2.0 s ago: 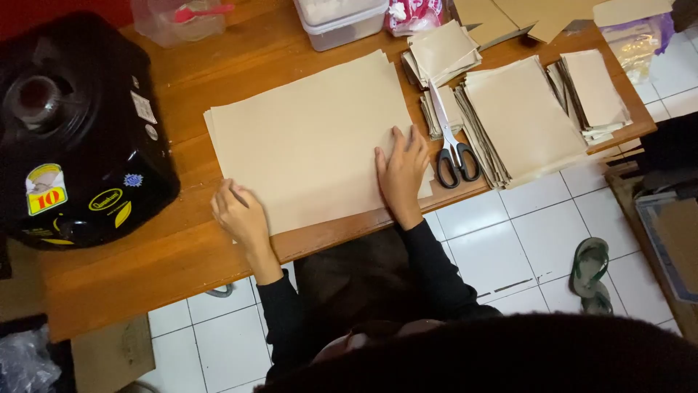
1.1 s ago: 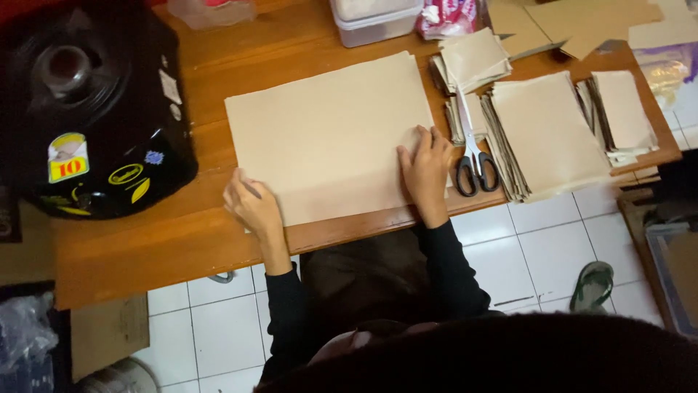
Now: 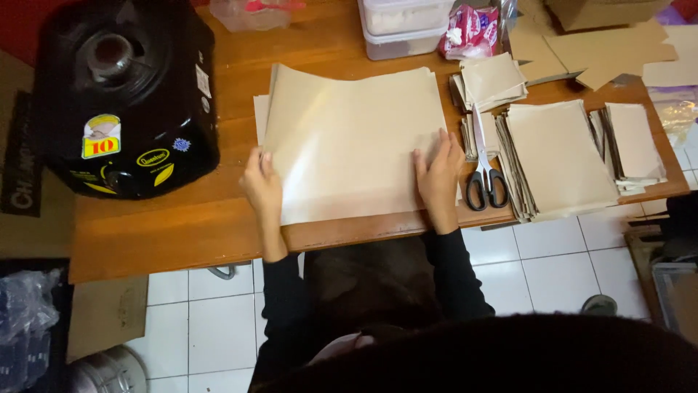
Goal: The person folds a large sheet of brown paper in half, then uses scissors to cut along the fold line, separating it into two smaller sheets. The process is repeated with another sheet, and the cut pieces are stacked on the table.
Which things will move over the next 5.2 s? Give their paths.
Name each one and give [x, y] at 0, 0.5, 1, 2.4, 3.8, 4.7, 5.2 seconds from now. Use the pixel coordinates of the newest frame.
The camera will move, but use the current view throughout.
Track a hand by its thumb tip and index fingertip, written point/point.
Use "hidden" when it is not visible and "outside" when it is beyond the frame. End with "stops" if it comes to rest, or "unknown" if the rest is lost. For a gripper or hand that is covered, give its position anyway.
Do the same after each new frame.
large brown paper sheets: [356, 144] [335, 143] [334, 95] [345, 140] [346, 145] stops
left hand: [265, 155]/[265, 149] [231, 174]/[233, 176] [214, 155]/[210, 150] [262, 148]/[251, 142] [259, 148]/[248, 138] [258, 145]/[255, 136] [264, 151]/[262, 155]
right hand: [415, 152]/[441, 130] [417, 128]/[448, 103] [457, 100]/[484, 82] [420, 133]/[440, 104] [427, 138]/[438, 115] stops

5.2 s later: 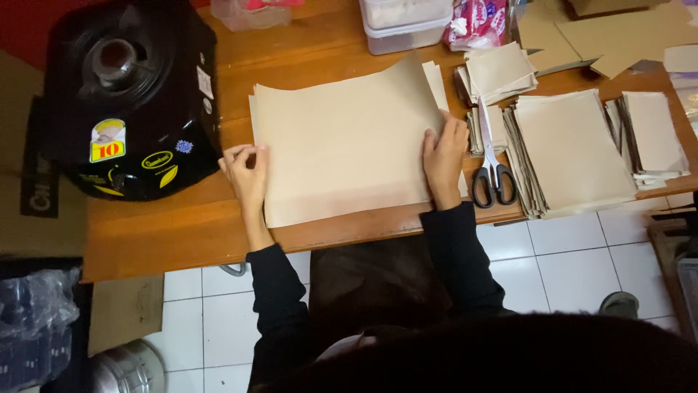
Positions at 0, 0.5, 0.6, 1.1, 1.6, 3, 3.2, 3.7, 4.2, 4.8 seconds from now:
large brown paper sheets: [348, 145] [341, 136] [333, 126] [348, 120] [353, 148] [347, 151] [346, 152] [339, 115] [350, 139] [331, 168]
left hand: [264, 150]/[262, 154] [244, 153]/[243, 150] [230, 153]/[225, 150] [218, 154]/[209, 149] [233, 152]/[226, 143] [262, 165]/[264, 162] [263, 166]/[265, 163] [235, 147]/[236, 144] [240, 145]/[228, 138] [240, 182]/[242, 179]
right hand: [428, 131]/[441, 111] [440, 121]/[446, 112] [435, 120]/[452, 105] [467, 111]/[476, 98] [461, 125]/[482, 103] [428, 138]/[441, 123] [433, 134]/[443, 121] [460, 115]/[465, 103] [472, 119]/[474, 110] [428, 119]/[455, 90]

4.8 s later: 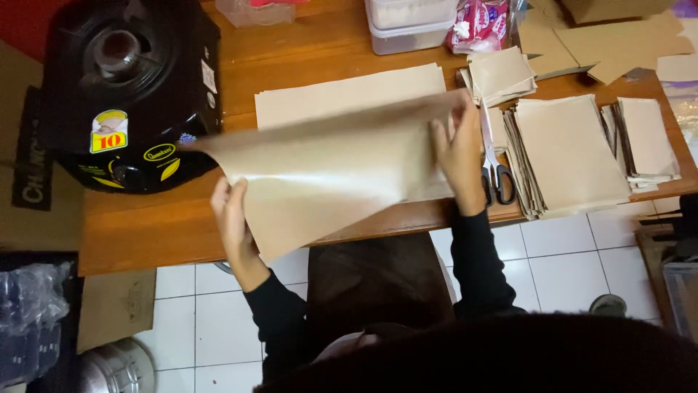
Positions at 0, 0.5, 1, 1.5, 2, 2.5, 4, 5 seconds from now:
large brown paper sheets: [336, 169] [324, 158] [342, 161] [364, 173] [360, 150] [362, 149] [331, 169] [294, 203]
left hand: [244, 180]/[245, 178] [268, 209]/[255, 202] [258, 217]/[237, 207] [296, 210]/[291, 211] [302, 169]/[294, 172] [302, 167]/[290, 162] [244, 173]/[230, 169] [217, 218]/[197, 199]
right hand: [434, 122]/[461, 95] [359, 229]/[353, 212] [403, 197]/[400, 196] [443, 179]/[440, 183] [426, 149]/[438, 137] [428, 148]/[434, 136] [361, 240]/[379, 204] [374, 168]/[385, 146]

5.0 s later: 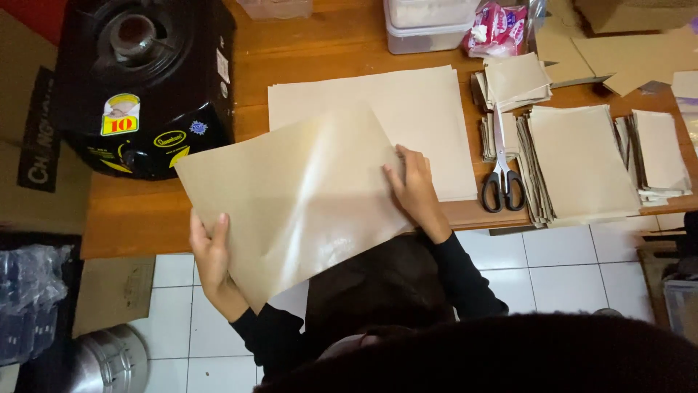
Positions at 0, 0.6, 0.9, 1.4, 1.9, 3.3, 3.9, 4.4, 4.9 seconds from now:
large brown paper sheets: [303, 199] [340, 144] [367, 108] [357, 126] [355, 122] [349, 143] [358, 150] stops
left hand: [226, 209]/[207, 189] [225, 158]/[206, 143] [244, 124]/[232, 115] [257, 136]/[246, 118] [257, 130]/[242, 113] [264, 189]/[245, 176] [298, 180]/[295, 183] [299, 182]/[284, 168] [302, 182]/[302, 165]
right hand: [385, 168]/[397, 147] [457, 130]/[467, 123] [507, 123]/[521, 112] [486, 128]/[479, 126] [490, 124]/[490, 119] [399, 199]/[390, 198] [418, 145]/[435, 134] [419, 148]/[431, 133] [419, 150]/[430, 131]

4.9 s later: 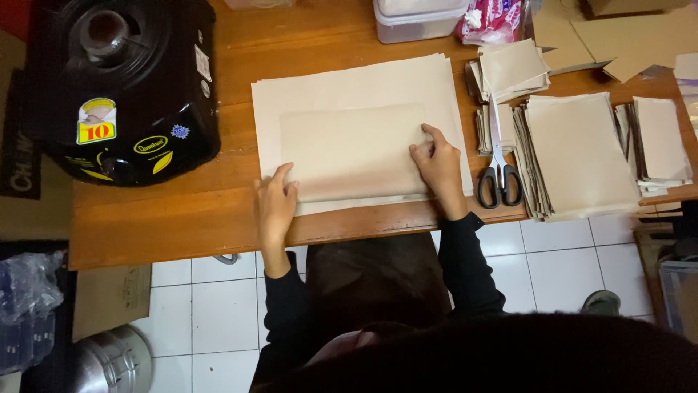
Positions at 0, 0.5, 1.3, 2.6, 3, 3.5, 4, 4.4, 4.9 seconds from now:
left hand: [294, 185]/[293, 168] [342, 163]/[333, 143] [337, 162]/[326, 139] [285, 183]/[281, 177] [287, 183]/[286, 171] [329, 158]/[324, 138] [337, 168]/[329, 138] stops
right hand: [414, 148]/[425, 127] [414, 148]/[425, 127] [417, 149]/[432, 125] [416, 148]/[431, 127] [416, 148]/[428, 126] [414, 149]/[427, 127] [413, 149]/[426, 128] [414, 148]/[426, 127] [386, 147]/[375, 155]

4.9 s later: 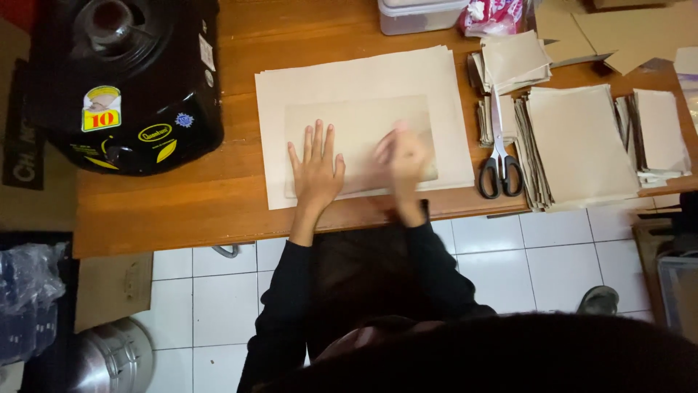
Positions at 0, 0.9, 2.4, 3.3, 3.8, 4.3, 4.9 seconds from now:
large brown paper sheets: [359, 145] [358, 148] [357, 147] [350, 147] [348, 153] [374, 159] [355, 134]
black-handled scissors: [498, 145] [498, 145] [498, 145] [498, 145] [498, 145] [498, 145] [510, 154]
left hand: [339, 157]/[332, 128] [334, 156]/[332, 129] [347, 185]/[340, 156] [294, 173]/[280, 176] [312, 189]/[305, 201] [357, 195]/[362, 186] [342, 182]/[336, 171]
right hand: [391, 132]/[379, 141] [422, 133]/[416, 169] [417, 147]/[402, 157] [434, 140]/[422, 145] [376, 172]/[369, 160] [458, 159]/[467, 150] [500, 181]/[523, 180]

